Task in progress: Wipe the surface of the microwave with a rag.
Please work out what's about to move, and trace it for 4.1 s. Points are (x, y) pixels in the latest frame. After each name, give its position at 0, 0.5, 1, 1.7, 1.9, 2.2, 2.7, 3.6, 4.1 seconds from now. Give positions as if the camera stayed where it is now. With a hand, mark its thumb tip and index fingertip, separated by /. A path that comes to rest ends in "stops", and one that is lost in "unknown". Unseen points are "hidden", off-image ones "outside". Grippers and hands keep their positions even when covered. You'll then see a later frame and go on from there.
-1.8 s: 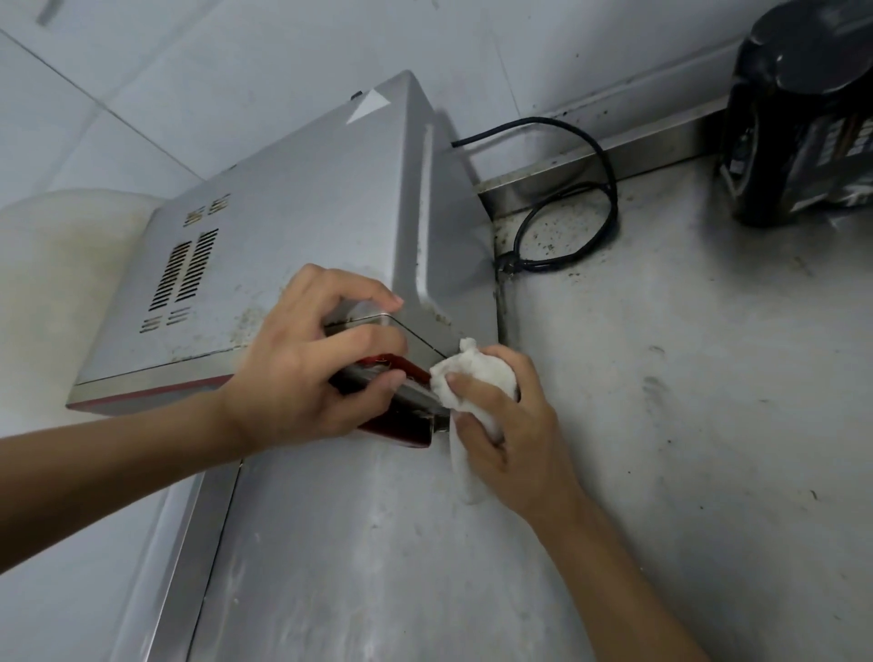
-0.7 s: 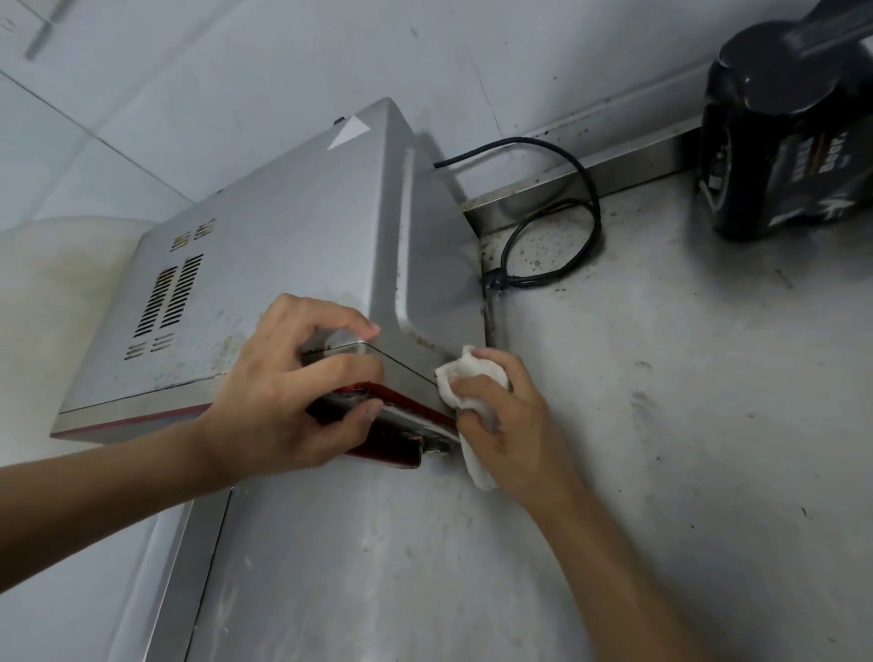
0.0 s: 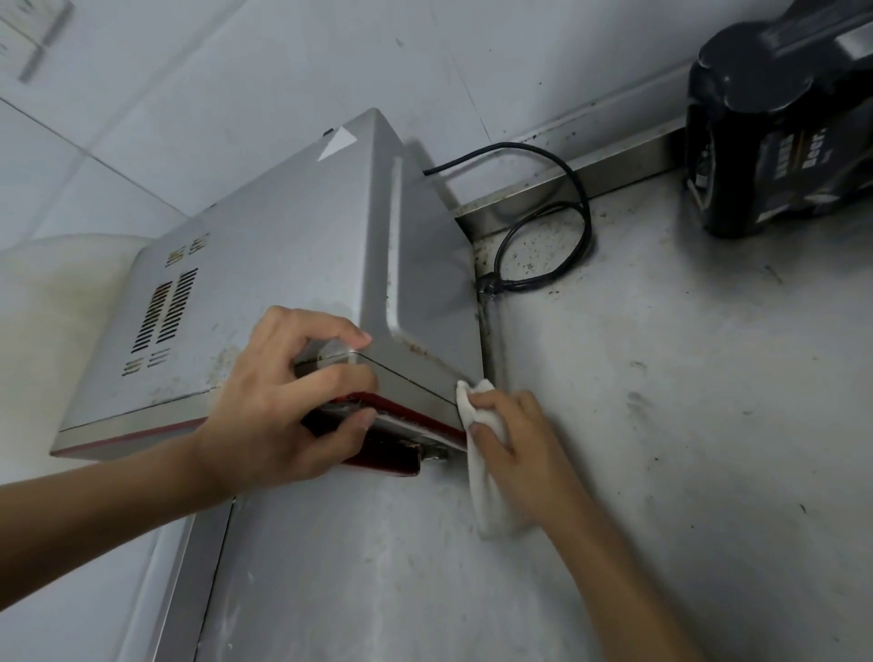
white cloth rag: (483, 457) (478, 404) (481, 391) (473, 289) (471, 301) (469, 394) (407, 548) hidden hidden
left hand: (379, 394)/(371, 374) (378, 398)/(375, 374) (377, 395)/(376, 374) (376, 398)/(374, 378) (375, 398)/(373, 381) (378, 396)/(373, 381) (347, 413)/(343, 399) unknown
right hand: (473, 420)/(461, 400) (475, 376)/(463, 356) (464, 342)/(468, 351) (459, 238)/(469, 253) (459, 256)/(467, 268) (468, 342)/(470, 352) (614, 407)/(624, 343) unknown

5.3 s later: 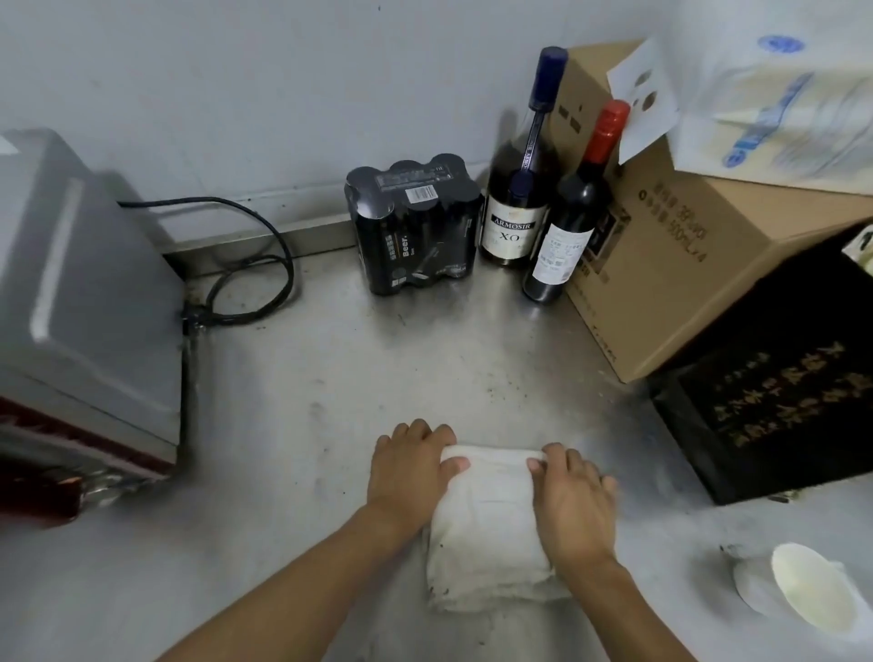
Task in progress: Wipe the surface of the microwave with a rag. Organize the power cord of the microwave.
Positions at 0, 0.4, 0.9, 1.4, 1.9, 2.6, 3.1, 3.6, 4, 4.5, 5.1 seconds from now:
white cloth rag: (488, 525) (483, 528) (486, 483) hidden hidden hidden hidden hidden hidden hidden hidden
black power cord with plug: (288, 273) (288, 273) (288, 273) (288, 273) (293, 264) outside outside hidden outside outside outside
left hand: (462, 450)/(452, 443) (418, 445)/(416, 446) (167, 383)/(203, 360) (57, 252)/(87, 246) (58, 236)/(102, 241) outside unknown
right hand: (538, 463)/(543, 467) (537, 468)/(544, 449) (307, 390)/(321, 359) (200, 299)/(206, 275) (249, 320)/(248, 319) outside unknown

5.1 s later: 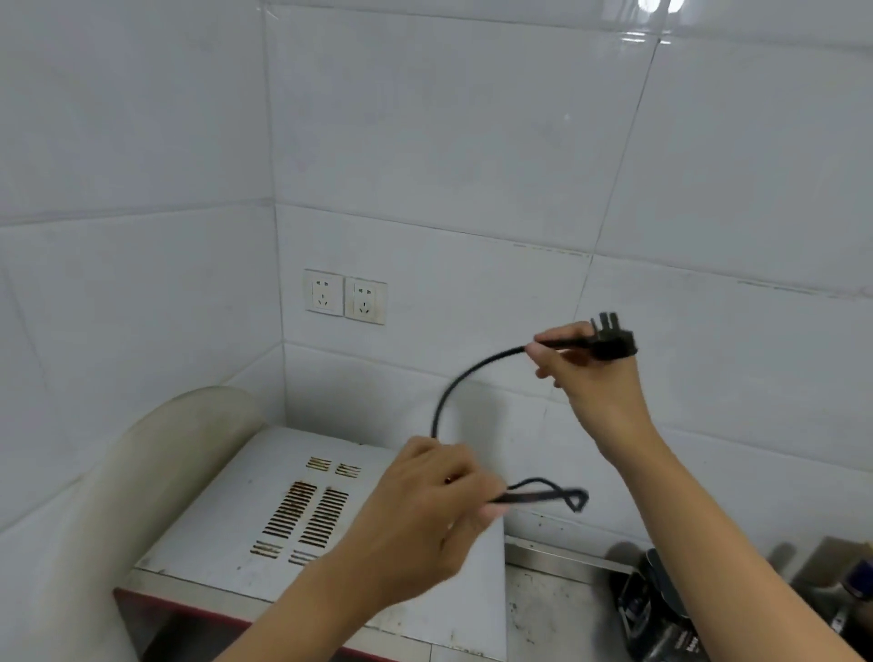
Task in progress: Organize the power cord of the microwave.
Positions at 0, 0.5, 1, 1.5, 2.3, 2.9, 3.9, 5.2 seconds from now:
black power cord with plug: (443, 410) (562, 413) (509, 339) (425, 282) (176, 444) (213, 422) (279, 521) (309, 518)
left hand: (500, 490)/(493, 497) (542, 384)/(520, 379) (413, 359)/(415, 377) (299, 320)/(309, 344) (103, 385)/(93, 389) (246, 446)/(233, 447) (253, 546)/(227, 557) (285, 497)/(287, 511)
right hand: (532, 345)/(537, 341) (474, 457)/(476, 494) (602, 346)/(594, 357) (504, 258)/(499, 265) (216, 473)/(217, 474) (319, 505)/(316, 515) (470, 530)/(470, 521) (430, 485)/(423, 473)

